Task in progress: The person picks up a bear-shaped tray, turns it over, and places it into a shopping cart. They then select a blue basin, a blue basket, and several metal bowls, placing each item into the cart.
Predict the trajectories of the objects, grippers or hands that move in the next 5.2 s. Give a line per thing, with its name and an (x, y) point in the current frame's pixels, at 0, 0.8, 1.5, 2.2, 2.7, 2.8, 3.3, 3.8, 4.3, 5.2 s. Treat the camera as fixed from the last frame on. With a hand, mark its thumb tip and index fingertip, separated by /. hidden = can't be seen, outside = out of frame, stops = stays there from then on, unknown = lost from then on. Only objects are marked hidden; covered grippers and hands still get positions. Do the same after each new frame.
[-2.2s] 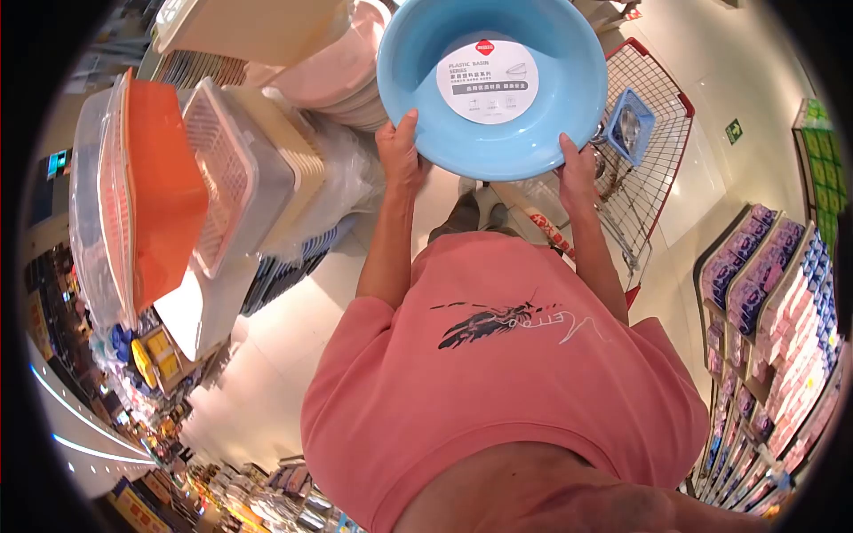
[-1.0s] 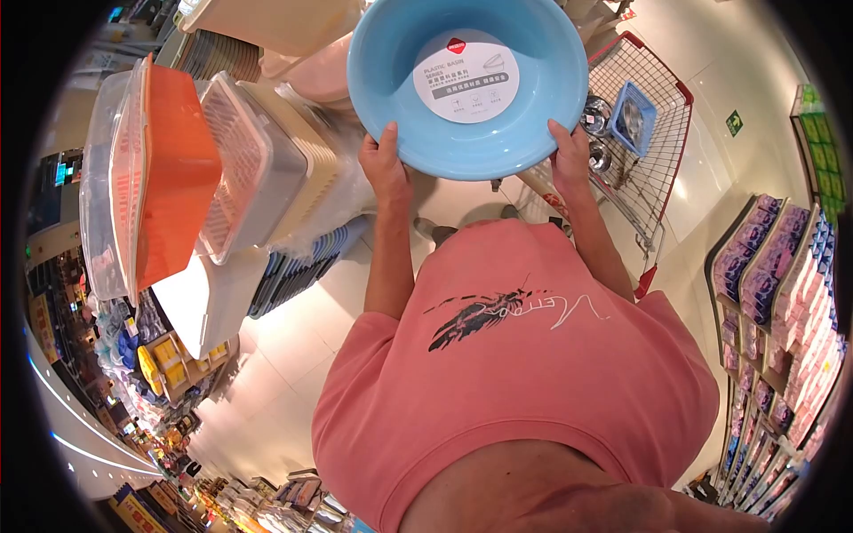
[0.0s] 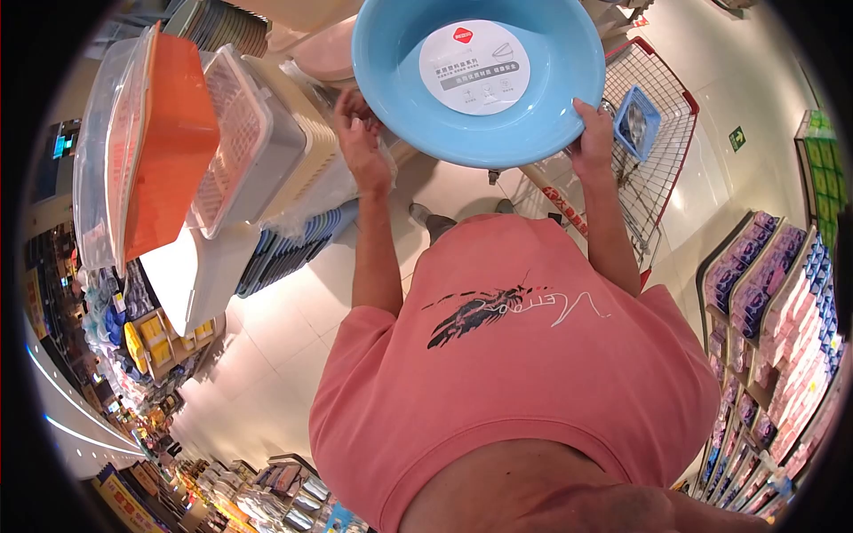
blue plastic basin: (477, 69) (474, 79) (486, 79) (490, 74) (483, 64) (483, 63) (482, 53) (486, 61) (489, 71) (503, 54)
left hand: (352, 116)/(357, 93) (378, 112)/(355, 72) (386, 92)/(370, 50) (385, 98)/(382, 73) (377, 115)/(362, 78) (375, 115)/(360, 80) (371, 76)/(368, 68) (368, 69)/(363, 64) (379, 75)/(353, 62) (391, 79)/(349, 58)
right hand: (574, 100)/(566, 93) (588, 104)/(596, 80) (607, 76)/(576, 70) (626, 98)/(604, 79) (592, 105)/(589, 88) (593, 104)/(589, 86) (581, 109)/(588, 88) (593, 99)/(585, 93) (594, 98)/(583, 90) (610, 90)/(606, 77)

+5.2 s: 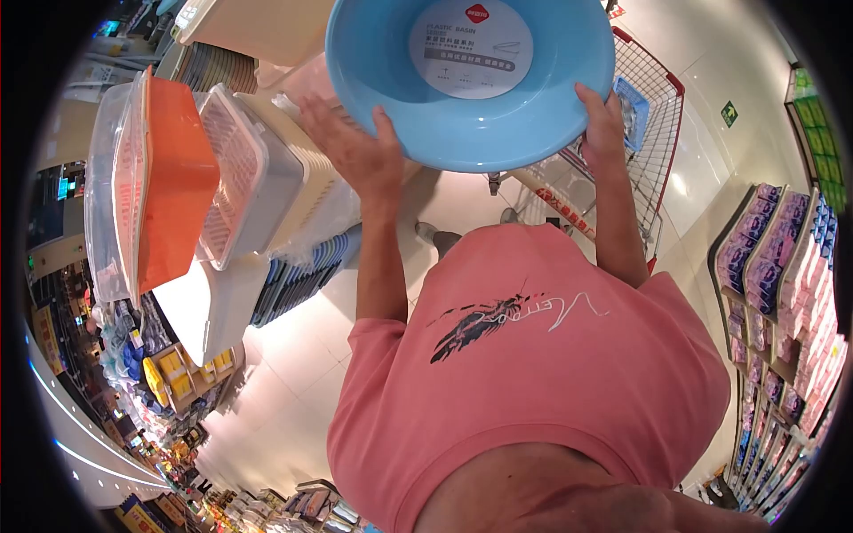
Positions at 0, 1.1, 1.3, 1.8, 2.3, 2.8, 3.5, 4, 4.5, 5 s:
blue plastic basin: (469, 64) (479, 117) (475, 104) (474, 80) (485, 69) (595, 94) (640, 94) (638, 93) (685, 139) (671, 126)
left hand: (368, 103)/(327, 89) (383, 138)/(378, 102) (380, 129)/(373, 98) (378, 99)/(384, 87) (399, 41)/(416, 33) (484, 61)/(496, 55) (521, 94)/(529, 96) (507, 68)/(526, 75) (524, 92)/(534, 98) (531, 103)/(540, 106)
right hand: (579, 82)/(576, 69) (573, 121)/(563, 116) (575, 109)/(569, 95) (531, 145)/(550, 116) (519, 145)/(546, 136) (624, 177)/(628, 181) (655, 173)/(672, 183) (644, 177)/(668, 180) (674, 205)/(692, 220) (667, 192)/(684, 205)

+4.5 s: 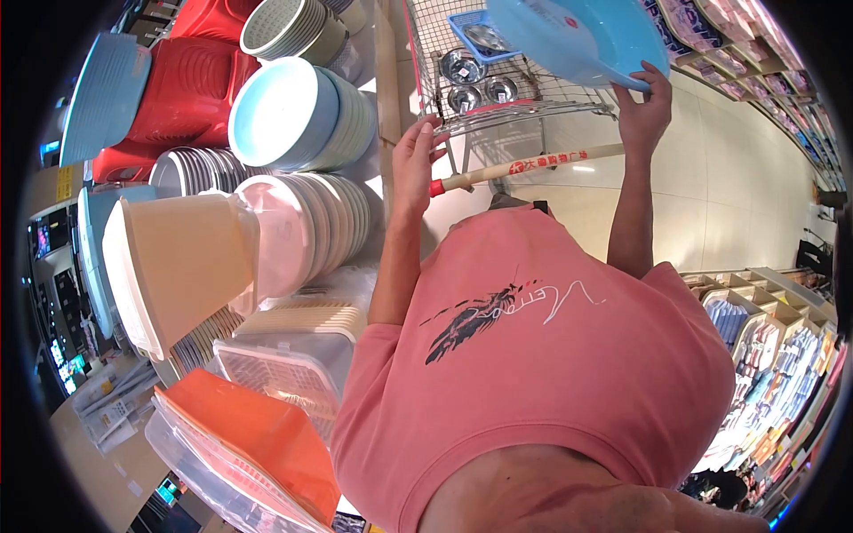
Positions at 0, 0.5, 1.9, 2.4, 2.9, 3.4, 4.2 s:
blue plastic basin: (577, 35) (552, 36) (449, 8) (436, 12) (427, 11) (430, 9) outside
red-trimmed wire shopping cart: (504, 77) (504, 77) (499, 34) (476, 23) (478, 23) (489, 22) (501, 54)
left hand: (425, 124)/(434, 117) (439, 125)/(445, 117) (463, 147)/(460, 145) (460, 145)/(458, 144) (461, 147)/(460, 146) (463, 146)/(461, 145) (461, 139)/(456, 144)
right hand: (609, 77)/(631, 73) (594, 73)/(613, 67) (463, 12)/(462, 31) (446, 16)/(452, 32) (434, 24)/(443, 32) (453, 41)/(457, 43) (559, 123)/(571, 130)

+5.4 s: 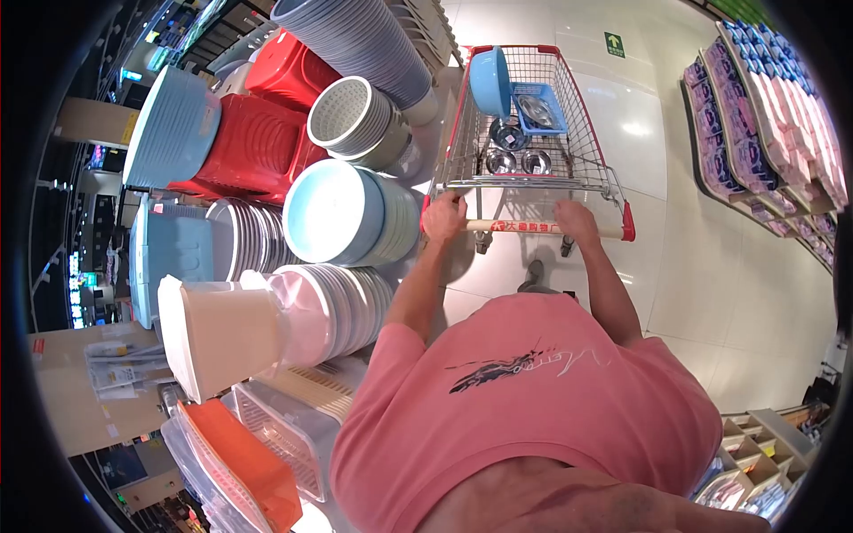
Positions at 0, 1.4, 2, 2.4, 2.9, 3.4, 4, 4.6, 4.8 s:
red-trimmed wire shopping cart: (525, 136) (512, 50) (512, 29) (525, 17) (537, 2) outside outside outside outside
left hand: (463, 198)/(458, 197) (482, 85)/(477, 92) (490, 60)/(487, 67) (497, 50)/(494, 56) (514, 35)/(512, 42) (523, 23)/(520, 29) (519, 8)/(517, 16) outside outside
right hand: (556, 206)/(560, 210) (561, 86)/(574, 103) (563, 58)/(574, 68) (563, 42)/(573, 53) (574, 23)/(582, 31) (576, 10)/(583, 17) outside outside outside

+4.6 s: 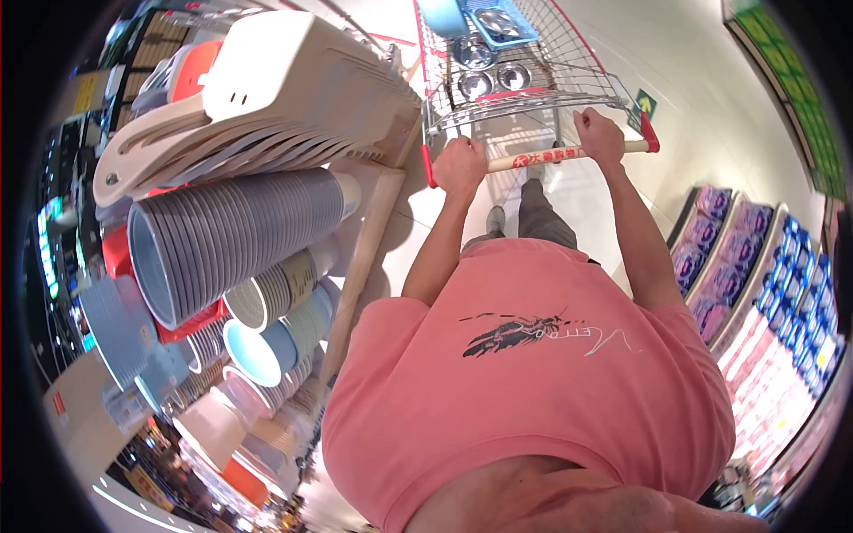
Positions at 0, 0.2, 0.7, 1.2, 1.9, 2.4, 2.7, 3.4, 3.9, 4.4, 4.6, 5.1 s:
red-trimmed wire shopping cart: (509, 67) (506, 37) outside outside outside outside outside outside outside outside outside outside
left hand: (473, 142)/(466, 148) (474, 111)/(468, 120) (488, 62)/(484, 72) (497, 28)/(495, 39) outside outside outside outside outside outside outside outside
right hand: (574, 114)/(585, 123) (574, 82)/(583, 91) (573, 28)/(582, 36) (546, 3)/(558, 12) outside outside outside outside outside outside outside outside

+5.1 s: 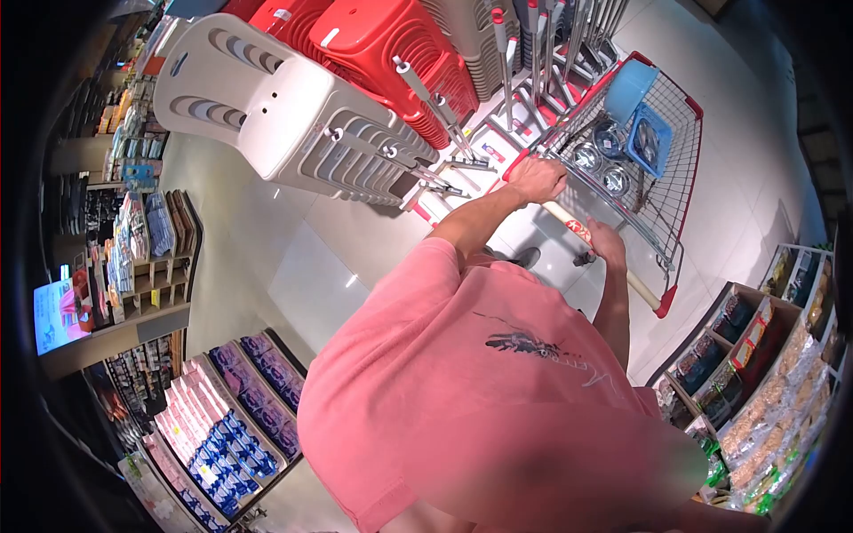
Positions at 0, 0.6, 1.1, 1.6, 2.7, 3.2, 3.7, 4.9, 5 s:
red-trimmed wire shopping cart: (624, 160) (647, 133) (674, 90) (688, 73) (714, 51) (708, 32) (704, 18) outside outside
left hand: (560, 181)/(555, 179) (598, 148)/(591, 147) (636, 111)/(630, 111) (652, 85)/(646, 87) (687, 55)/(682, 57) (696, 44)/(692, 46) (697, 31)/(694, 33) outside outside
right hand: (590, 217)/(590, 237) (627, 188)/(630, 200) (683, 147)/(681, 162) (705, 121)/(704, 136) (726, 85)/(727, 94) (731, 71)/(734, 80) (731, 51)/(733, 60) outside/(705, 7) outside/(703, 4)

